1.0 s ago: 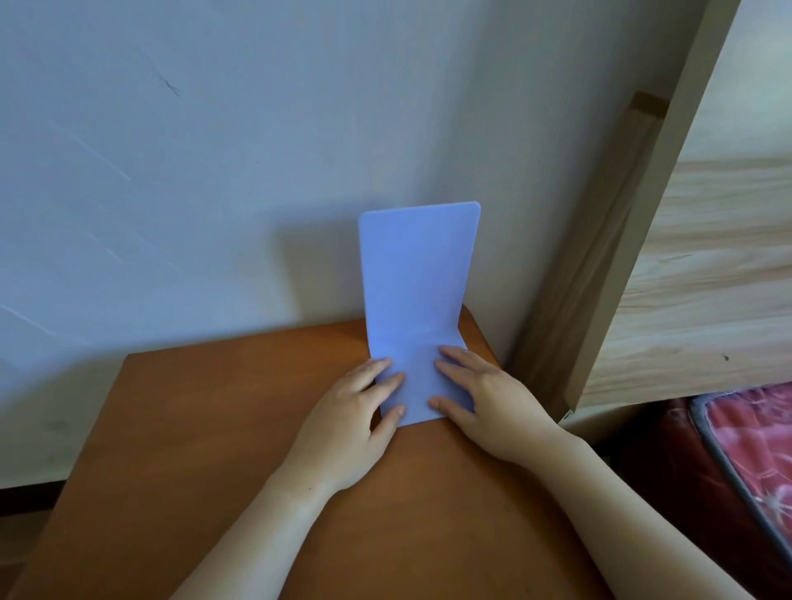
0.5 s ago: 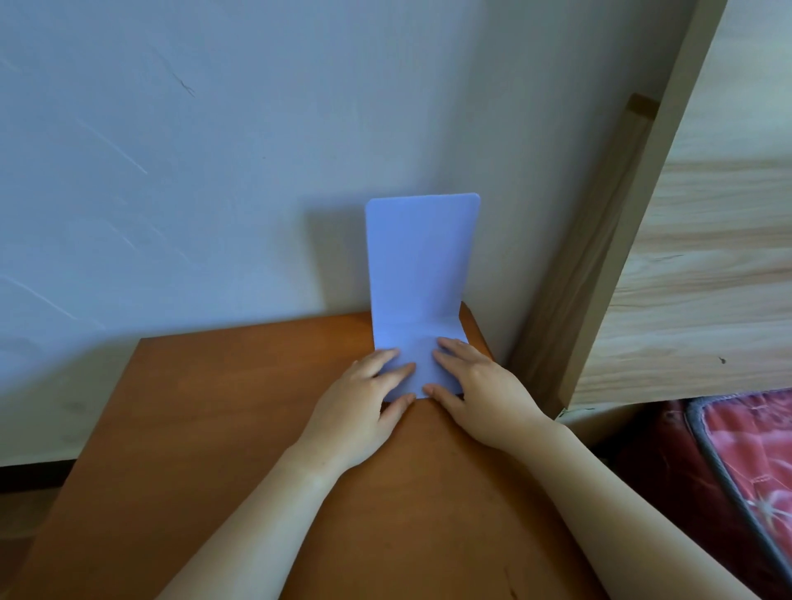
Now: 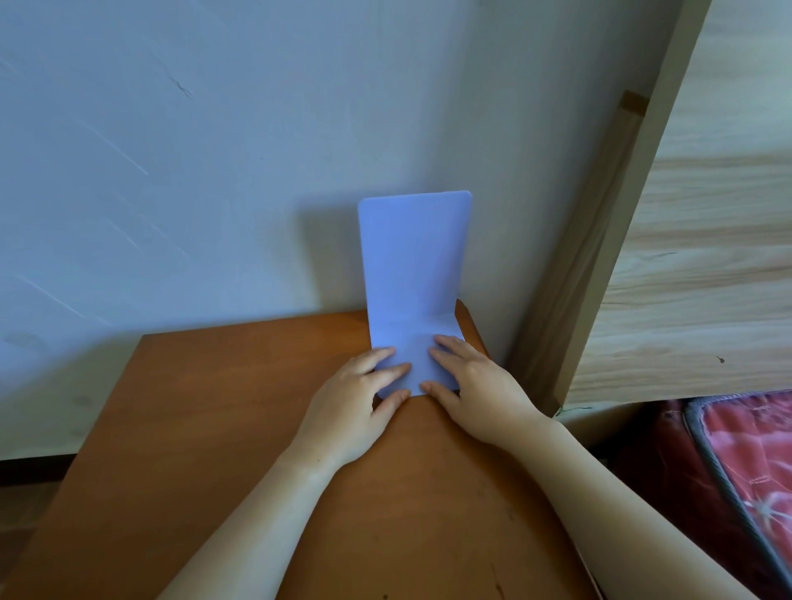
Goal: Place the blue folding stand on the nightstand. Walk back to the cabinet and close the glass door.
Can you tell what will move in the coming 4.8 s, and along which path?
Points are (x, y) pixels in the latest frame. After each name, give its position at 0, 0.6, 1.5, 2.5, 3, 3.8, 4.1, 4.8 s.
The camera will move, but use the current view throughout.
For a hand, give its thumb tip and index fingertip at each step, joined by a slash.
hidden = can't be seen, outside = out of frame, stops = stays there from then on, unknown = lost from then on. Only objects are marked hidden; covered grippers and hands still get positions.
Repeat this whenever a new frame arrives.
blue folding stand: (415, 292) (417, 293) (410, 309) (410, 309) (410, 309) hidden hidden hidden

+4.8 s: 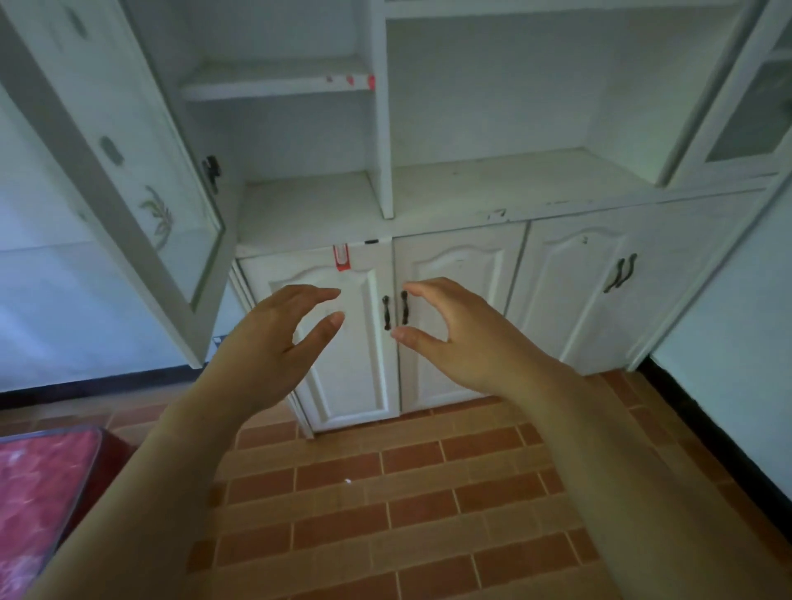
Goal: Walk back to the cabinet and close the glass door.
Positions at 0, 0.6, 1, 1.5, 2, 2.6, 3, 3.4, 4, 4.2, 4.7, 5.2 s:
white-framed glass cabinet door: (111, 148) (111, 148) (111, 148) (111, 148) outside outside outside outside outside outside outside outside
left hand: (347, 314)/(343, 287) (247, 136)/(240, 117) (73, 16)/outside outside outside outside outside outside outside outside outside outside
right hand: (390, 323)/(398, 272) (288, 144)/(281, 99) (177, 47)/outside outside outside outside outside outside outside outside outside outside

